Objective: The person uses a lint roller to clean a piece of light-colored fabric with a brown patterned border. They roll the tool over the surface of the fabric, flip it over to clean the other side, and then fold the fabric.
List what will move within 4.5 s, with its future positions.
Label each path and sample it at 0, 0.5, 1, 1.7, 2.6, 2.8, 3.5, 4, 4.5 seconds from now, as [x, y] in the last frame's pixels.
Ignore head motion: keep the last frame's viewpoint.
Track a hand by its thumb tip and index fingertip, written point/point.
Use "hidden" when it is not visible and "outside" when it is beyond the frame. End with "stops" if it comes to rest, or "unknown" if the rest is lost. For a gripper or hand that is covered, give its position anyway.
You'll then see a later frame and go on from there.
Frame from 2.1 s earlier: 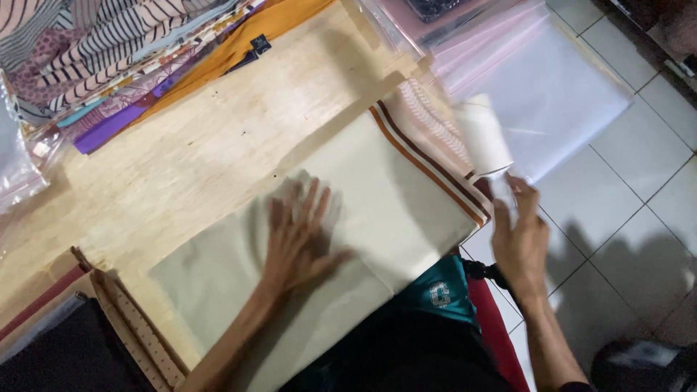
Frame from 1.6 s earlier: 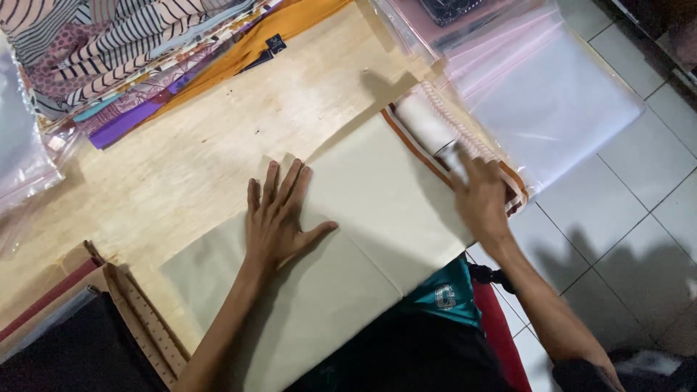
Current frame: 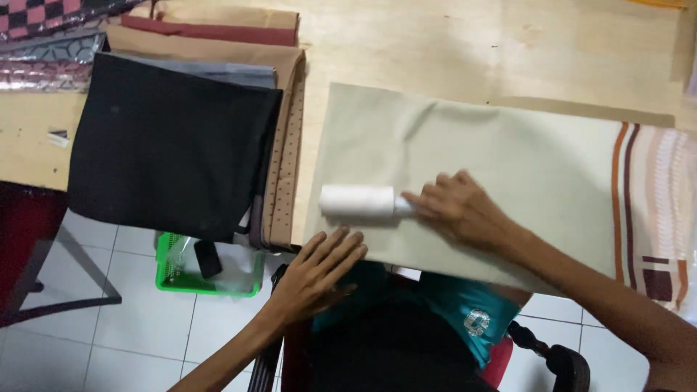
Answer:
white lint roller: [366, 203] [370, 115] [370, 117] [375, 113] [378, 115] [382, 110] [380, 107] [376, 100] [289, 138]
cream fabric with brown patterned border: [501, 196] [501, 196] [501, 196] [501, 196] [501, 196] [501, 196] [501, 196] [501, 196] [486, 203]
bunch of folded black and gray fabrics: [174, 150] [174, 150] [175, 158] [178, 161] [196, 125] stops
left hand: [357, 284]/[365, 246] [222, 166]/[207, 129] [236, 104]/[215, 78] [219, 84]/[199, 91] outside outside [337, 233]/[330, 201] [337, 263]/[305, 248] [321, 267]/[325, 262]
right hand: [416, 215]/[406, 198] [405, 147]/[406, 132] [405, 142]/[405, 130] [409, 138]/[408, 125] [415, 149]/[412, 127] [419, 144]/[414, 127] [419, 138]/[413, 127] [406, 125]/[418, 126] [341, 121]/[326, 116]

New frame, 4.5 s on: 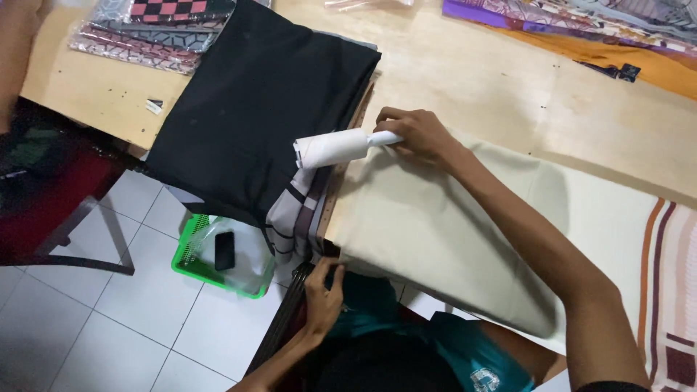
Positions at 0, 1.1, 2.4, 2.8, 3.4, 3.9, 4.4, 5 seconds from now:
white lint roller: [341, 146] [324, 126] [403, 211] [391, 227] [380, 237] [399, 174] [420, 122] [418, 121]
left hand: [342, 267]/[346, 264] [319, 267]/[325, 271] [378, 324]/[368, 322] [362, 294]/[353, 294] [379, 300]/[387, 280] [361, 283]/[385, 266] [402, 272]/[406, 213] [398, 265]/[407, 217]
right hand: [389, 141]/[378, 134] [369, 129]/[373, 123] [443, 248]/[438, 237] [434, 256]/[425, 242] [424, 264]/[419, 247] [437, 196]/[434, 180] [456, 155]/[453, 137] [452, 140]/[452, 131]

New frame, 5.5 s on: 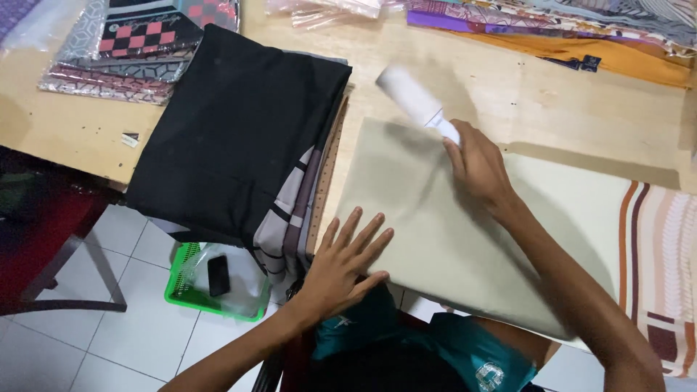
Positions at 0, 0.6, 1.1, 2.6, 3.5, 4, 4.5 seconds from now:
white lint roller: [417, 103] [374, 254] [451, 264] [419, 171] [586, 214] [522, 186] outside
left hand: [391, 276]/[395, 229] [335, 201]/[351, 184] [381, 211]/[388, 191] [399, 155]/[407, 129] [403, 161]/[408, 128] [413, 165]/[407, 128] [407, 162]/[405, 123]
right hand: [445, 140]/[447, 128] [363, 311]/[374, 303] [429, 317]/[424, 315] [394, 214]/[391, 220] [561, 256]/[551, 255] [502, 231]/[498, 226] [655, 282]/[628, 280]

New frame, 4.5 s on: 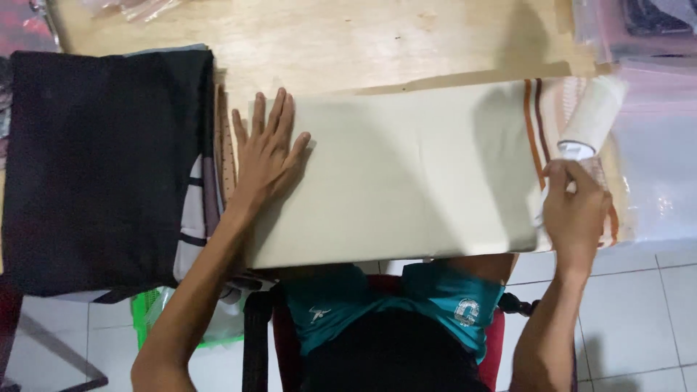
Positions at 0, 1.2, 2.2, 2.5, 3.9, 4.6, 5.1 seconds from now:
white lint roller: [588, 125] [483, 225] [628, 198] [547, 217] [597, 103] [588, 97] [449, 120]
left hand: [307, 136]/[290, 94] [309, 216]/[295, 180] [372, 242]/[416, 201] [375, 254]/[412, 200] [398, 150]/[399, 101] stops
right hand: [564, 171]/[542, 177] [480, 281]/[468, 277] [611, 254]/[598, 242] [549, 278]/[536, 273] [595, 151]/[576, 155] [578, 146]/[570, 146] [460, 170]/[449, 168]

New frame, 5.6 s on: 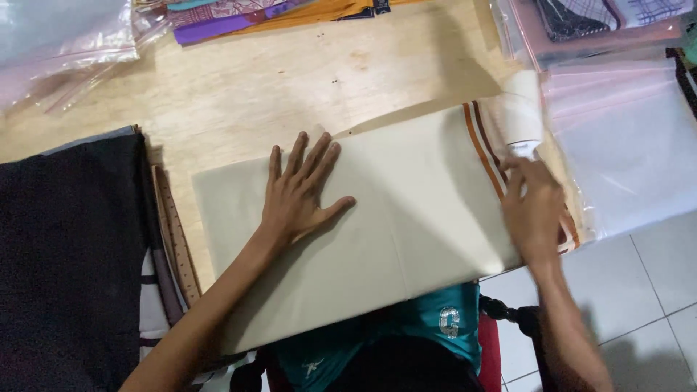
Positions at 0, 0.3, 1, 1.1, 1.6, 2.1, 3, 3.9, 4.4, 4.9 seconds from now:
white lint roller: [523, 119] [373, 165] [536, 116] [562, 110] [437, 168] [565, 129] [271, 201] [446, 147] [416, 192] [372, 214]
left hand: [355, 200]/[339, 144] [355, 200]/[339, 144] [354, 199]/[338, 145] [353, 198]/[339, 141] [346, 193]/[330, 138] [345, 195]/[330, 139] [243, 194]/[235, 155] [252, 194]/[244, 157] [260, 204]/[232, 161] [287, 235]/[264, 193]
right hand: [520, 171]/[501, 168] [394, 212]/[378, 208] [539, 160]/[528, 165] [559, 166]/[541, 157] [457, 214]/[443, 213] [564, 178]/[547, 179] [281, 258]/[277, 248] [442, 194]/[434, 190] [397, 254]/[391, 254] [376, 263]/[372, 253]

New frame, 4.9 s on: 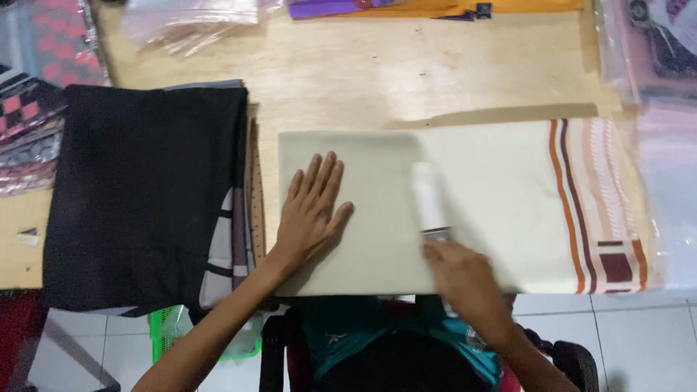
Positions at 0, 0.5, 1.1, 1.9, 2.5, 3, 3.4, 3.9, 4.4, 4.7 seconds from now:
white lint roller: [431, 207] [552, 213] [420, 255] [677, 262] [331, 256] [309, 182] [314, 113] [324, 167] [328, 248] [327, 320]
left hand: [351, 205]/[340, 161] [349, 205]/[338, 160] [374, 252]/[367, 207] [373, 254]/[364, 205] [352, 329]/[354, 293] [350, 330]/[344, 291] [348, 332]/[339, 288] [300, 125]/[314, 136] [324, 153]/[323, 138] [327, 158]/[320, 139]
right hand: [425, 253]/[421, 245] [534, 258]/[523, 263] [421, 306]/[432, 288] [653, 309]/[682, 315] [376, 270]/[371, 252] [346, 184]/[347, 172] [352, 131]/[352, 116] [357, 176]/[358, 162] [374, 255]/[369, 244] [369, 313]/[366, 301]

